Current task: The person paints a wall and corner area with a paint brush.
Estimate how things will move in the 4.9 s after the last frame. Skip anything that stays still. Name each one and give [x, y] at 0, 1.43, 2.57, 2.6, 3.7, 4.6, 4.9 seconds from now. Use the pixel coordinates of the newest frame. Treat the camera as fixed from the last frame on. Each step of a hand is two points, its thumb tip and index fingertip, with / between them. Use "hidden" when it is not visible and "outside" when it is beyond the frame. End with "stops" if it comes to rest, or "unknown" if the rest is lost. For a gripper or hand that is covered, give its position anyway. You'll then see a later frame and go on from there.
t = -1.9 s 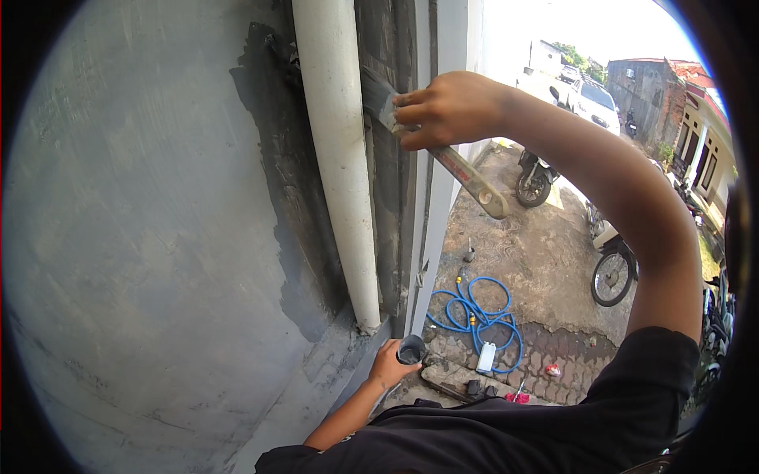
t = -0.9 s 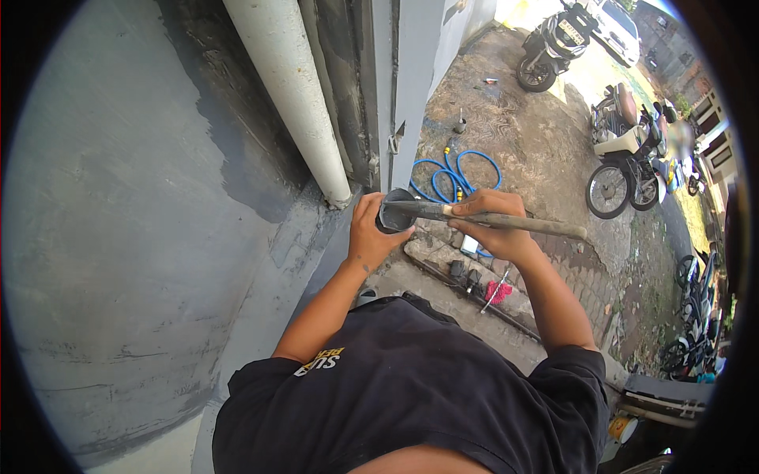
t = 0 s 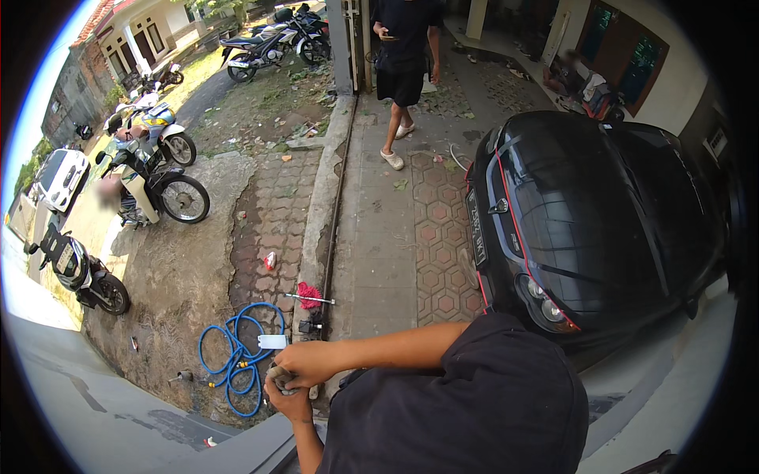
long-handled paint brush: [282, 377] [306, 365] [236, 406] [232, 412] hidden outside outside
small cup of gray paint: [282, 384] [302, 365] [258, 418] [257, 425] outside outside outside
left hand: [303, 376]/[270, 370] [327, 366]/[296, 354] [275, 409]/[245, 421] [272, 416]/[244, 430] outside outside outside
right hand: [293, 390]/[286, 380] [318, 367]/[319, 362] [252, 422]/[243, 421] [248, 428]/[239, 427] outside outside outside

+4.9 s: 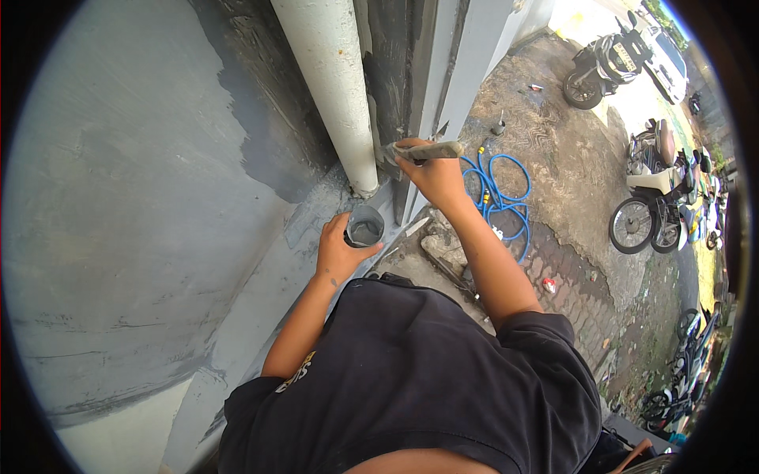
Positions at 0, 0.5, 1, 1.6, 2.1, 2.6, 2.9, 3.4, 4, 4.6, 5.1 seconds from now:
long-handled paint brush: [421, 152] [380, 192] [394, 226] [382, 183] [384, 180] [390, 172] [393, 185] [400, 182] [413, 131] [439, 130] [444, 99]
small cup of gray paint: [364, 226] [356, 241] [354, 232] [353, 244] [347, 247] [346, 246] [345, 245] [347, 243] [349, 239] stops
left hand: [379, 246]/[353, 214] [370, 259]/[350, 229] [368, 246]/[347, 221] [368, 261]/[345, 231] [364, 262]/[339, 233] unknown
right hand: [400, 159]/[400, 145] [382, 195]/[377, 177] [396, 221]/[387, 202] [381, 191]/[378, 173] [378, 182]/[377, 170] [381, 170]/[380, 160] [383, 177]/[383, 167] [386, 172]/[386, 159] [391, 113]/[391, 100] [410, 104]/[412, 89] [410, 76]/[410, 62]

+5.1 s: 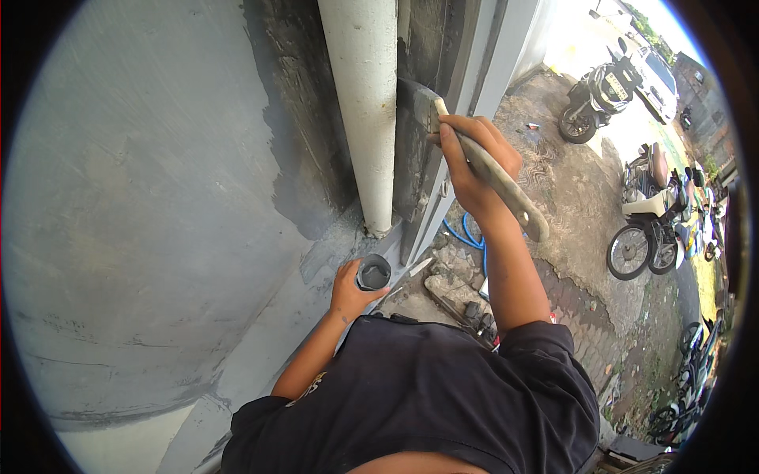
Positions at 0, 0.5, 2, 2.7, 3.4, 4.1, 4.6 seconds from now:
long-handled paint brush: [471, 150] [496, 100] hidden hidden hidden hidden hidden
small cup of gray paint: [372, 273] [373, 272] [371, 269] [380, 257] [377, 255] [379, 261] [376, 271]
left hand: [384, 287]/[367, 261] [384, 287]/[366, 261] [387, 286]/[361, 257] [395, 274]/[370, 245] [391, 271]/[367, 246] [396, 278]/[373, 249] [390, 289]/[366, 260]
right hand: [443, 129]/[445, 117] [458, 68]/[457, 60] unknown

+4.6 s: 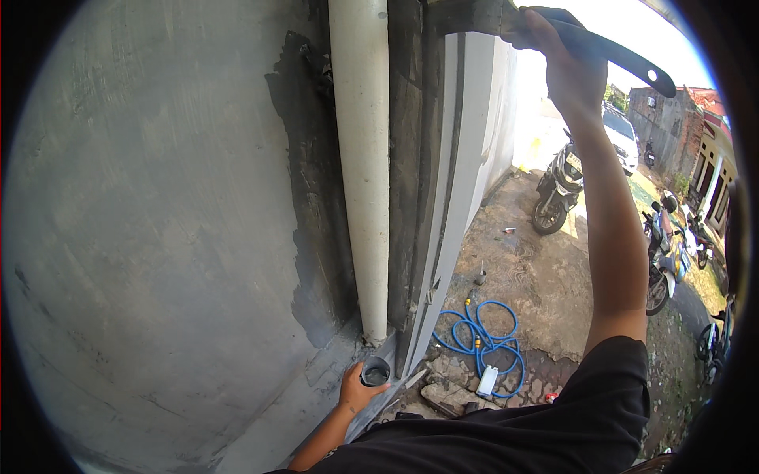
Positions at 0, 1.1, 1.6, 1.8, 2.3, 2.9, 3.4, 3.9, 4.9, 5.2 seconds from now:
long-handled paint brush: [555, 32] [529, 35] [524, 37] [543, 32] [539, 19] [535, 74] [478, 46] [463, 51] [511, 182] [493, 332]
small cup of gray paint: [375, 372] [376, 374] [376, 376] [378, 377] [377, 374] [373, 375] [371, 375] [370, 374] [378, 374] [402, 354]
left hand: [389, 385]/[365, 363] [391, 389]/[369, 367] [391, 391]/[368, 369] [392, 391]/[366, 366] [394, 388]/[370, 365] [388, 389]/[365, 368] [385, 388]/[367, 367] [384, 387]/[363, 364] [395, 385]/[372, 366] [419, 364]/[393, 341]
right hand: [530, 15]/[523, 13] [497, 21]/[491, 17] [499, 28]/[491, 22] [515, 20]/[503, 17] outside/[503, 1] [504, 59]/[495, 54] [457, 35]/[456, 48] [433, 52]/[427, 50] [487, 181]/[478, 180] [478, 337]/[476, 334]

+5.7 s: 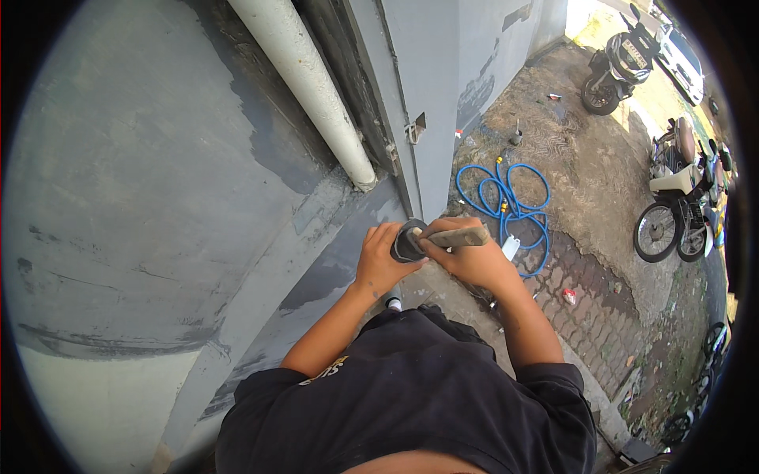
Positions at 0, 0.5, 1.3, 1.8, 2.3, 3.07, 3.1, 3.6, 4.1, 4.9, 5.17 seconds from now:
long-handled paint brush: [441, 238] [455, 175] [342, 59] [356, 80] [363, 88] [354, 117] [357, 123] [364, 132] [371, 149] [371, 143] [383, 162]
small cup of gray paint: [409, 242] [363, 227] [319, 227] [328, 222] [332, 227] [339, 235] [340, 236] [341, 233] [343, 235] stops
left hand: [421, 260]/[407, 226] [380, 242]/[356, 216] [335, 235]/[310, 218] [345, 232]/[323, 214] [348, 239]/[328, 219] [355, 248]/[336, 226] [355, 248]/[336, 226] [355, 246]/[337, 224] [358, 249]/[340, 226] stops
right hand: [424, 244]/[429, 242] [434, 169]/[432, 167] [321, 51]/[320, 42] [340, 72]/[336, 61] [344, 81]/[341, 70] [346, 114]/[343, 102] [348, 121]/[345, 108] [353, 131]/[354, 119] [364, 149]/[364, 136] [363, 139]/[361, 129] [375, 161]/[374, 148]

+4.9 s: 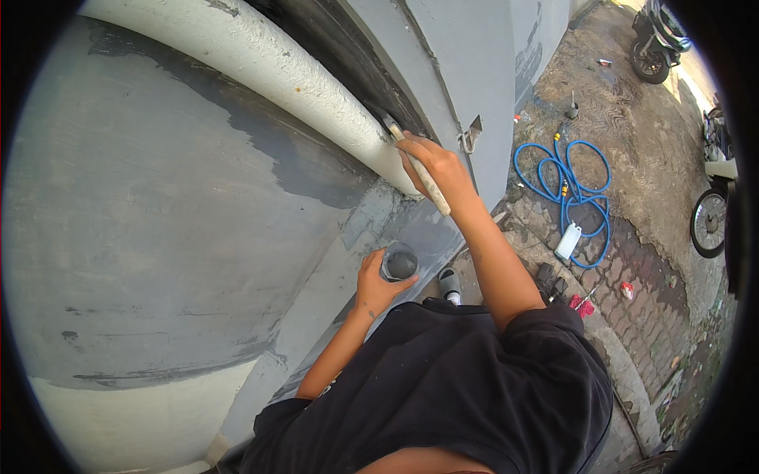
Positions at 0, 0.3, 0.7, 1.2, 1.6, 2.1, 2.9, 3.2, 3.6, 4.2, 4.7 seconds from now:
long-handled paint brush: [415, 164] [433, 183] [426, 180] [423, 167] [435, 176] [438, 190] [444, 184] [432, 165] [485, 225] [452, 280] [486, 267]
small cup of gray paint: [398, 263] [396, 263] [401, 264] [403, 263] [399, 271] [402, 269] [416, 260] [414, 250] [402, 235] [441, 265] [420, 257]
left hand: [414, 278]/[394, 252] [414, 279]/[394, 252] [414, 278]/[396, 251] [416, 278]/[398, 250] [413, 285]/[395, 259] [418, 284]/[397, 257] [430, 277]/[408, 248] [430, 267]/[405, 237] [420, 249]/[391, 221] [453, 281]/[430, 252] [436, 272]/[412, 246]
right hand: [405, 160]/[401, 147] [423, 181]/[420, 168] [419, 182]/[410, 163] [413, 165]/[407, 154] [423, 171]/[421, 164] [430, 189]/[428, 179] [438, 178]/[433, 169] [421, 158]/[416, 149] [483, 230]/[479, 222] [439, 286]/[441, 278] [469, 263]/[470, 260]

